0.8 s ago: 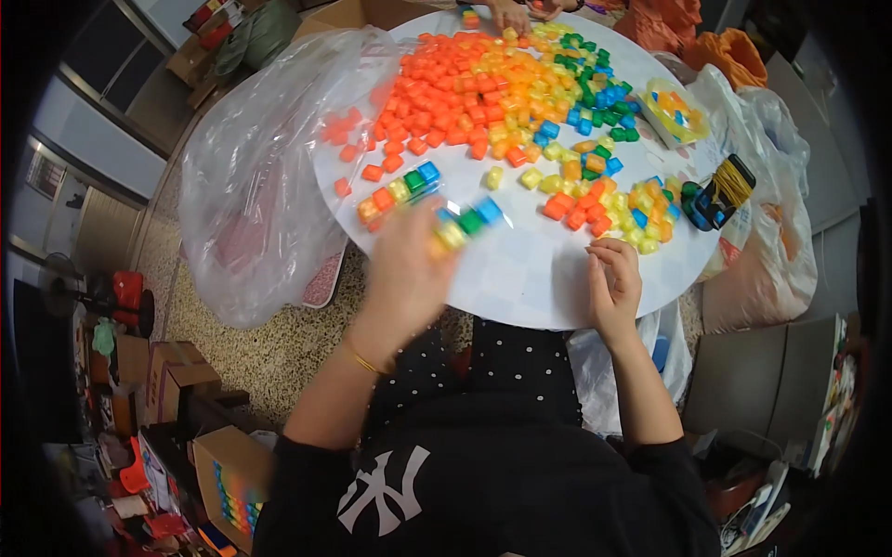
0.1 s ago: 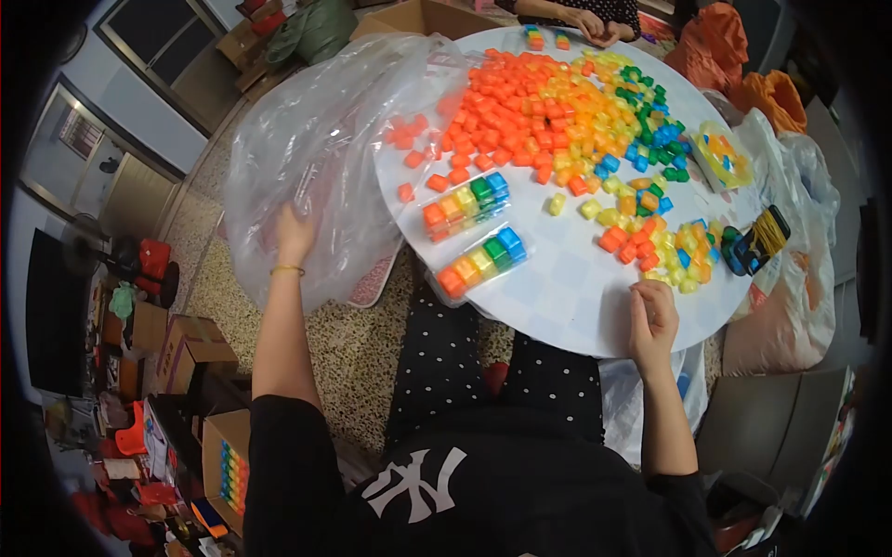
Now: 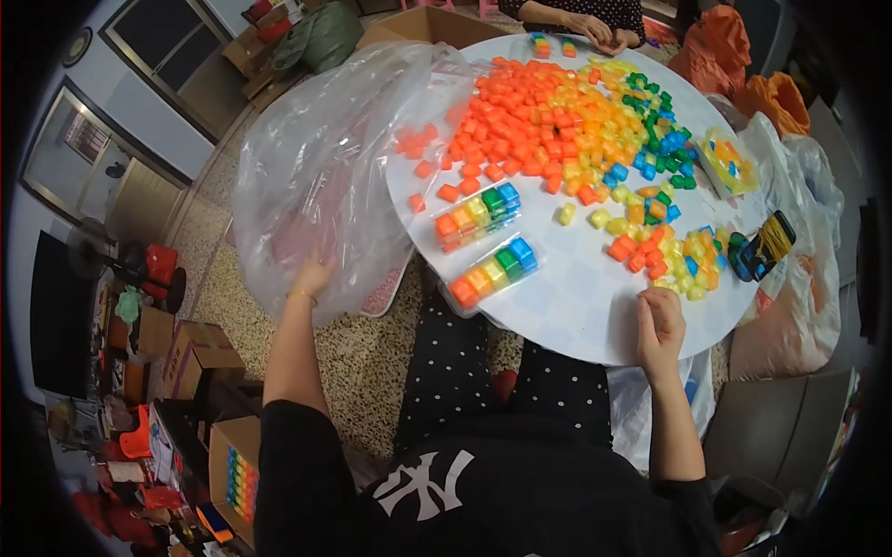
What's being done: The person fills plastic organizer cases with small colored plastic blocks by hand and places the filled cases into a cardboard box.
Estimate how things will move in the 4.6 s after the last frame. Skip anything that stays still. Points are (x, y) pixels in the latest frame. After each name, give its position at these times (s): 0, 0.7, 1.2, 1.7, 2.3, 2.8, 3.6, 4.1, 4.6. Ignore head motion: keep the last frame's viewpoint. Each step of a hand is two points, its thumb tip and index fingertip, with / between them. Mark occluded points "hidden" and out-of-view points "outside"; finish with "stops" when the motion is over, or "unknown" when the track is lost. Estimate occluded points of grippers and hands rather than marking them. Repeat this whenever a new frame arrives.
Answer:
clear plastic organizer case: hidden hidden hidden (566, 327) (576, 301) (595, 297) (604, 289) (610, 297) (611, 293)
left hand: (330, 255)/(312, 243) (317, 210)/(299, 203) (315, 212)/(302, 215) (556, 348)/(554, 342) (582, 323)/(581, 271) (583, 315)/(593, 274) (596, 309)/(605, 288) (598, 305)/(602, 296) (608, 307)/(611, 292)
right hand: (645, 305)/(644, 299) (640, 304)/(642, 301) (640, 304)/(641, 302) (590, 195)/(602, 192) (598, 276)/(608, 249) (603, 303)/(603, 284) (680, 206)/(679, 191) (690, 201)/(693, 191) (674, 200)/(685, 185)

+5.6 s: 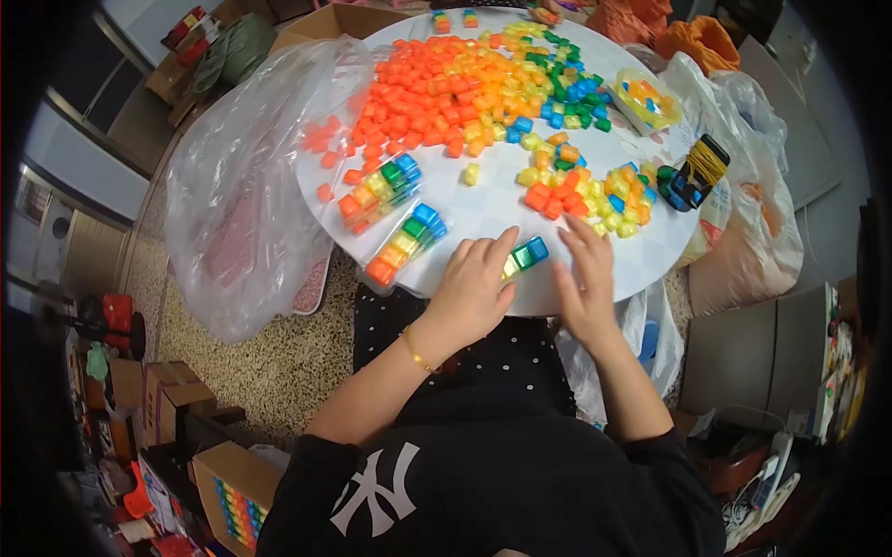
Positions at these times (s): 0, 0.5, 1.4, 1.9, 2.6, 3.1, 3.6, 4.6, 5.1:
clear plastic organizer case: (510, 265) (404, 238) (379, 333) (305, 478) outside outside outside hidden hidden
stack of clear cases with rainbow blocks: (379, 192) (379, 192) (379, 192) (379, 192) (379, 192) (379, 192) (379, 192) (361, 228) (265, 520)
green plastic block: (523, 258) (416, 226) (387, 322) (307, 472) outside outside hidden hidden hidden
blue plastic block: (537, 249) (431, 216) (400, 300) (312, 462) outside outside outside hidden hidden
yellow plastic block: (509, 266) (402, 238) (376, 335) (303, 476) outside outside hidden hidden hidden
left hand: (504, 285)/(506, 228) (410, 268)/(380, 211) (364, 362)/(354, 338) (302, 512)/(261, 489) outside outside outside (329, 221)/(348, 224) (250, 528)/(255, 510)
right hand: (555, 266)/(560, 235) (516, 274)/(515, 263) (389, 304)/(381, 288) (294, 468)/(295, 461) outside/(304, 546) (311, 551)/(313, 544) (316, 536)/(316, 524) (380, 185)/(388, 191) (268, 499)/(263, 483)

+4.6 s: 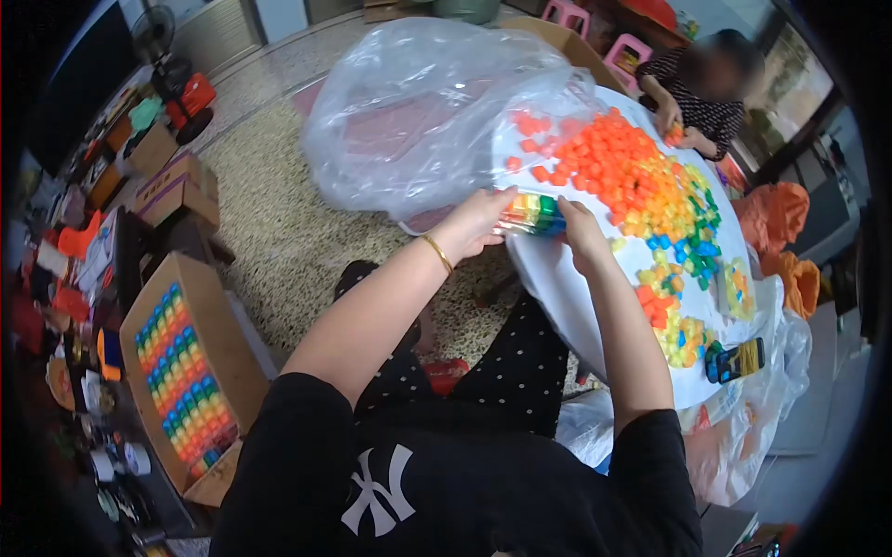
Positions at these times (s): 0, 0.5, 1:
stack of clear cases with rainbow blocks: (527, 213) (224, 364) (210, 438)
left hand: (515, 187)/(516, 201) (192, 362)/(212, 350) (193, 438)/(204, 427)
right hand: (560, 197)/(553, 206) (245, 352)/(247, 333) (213, 428)/(225, 403)

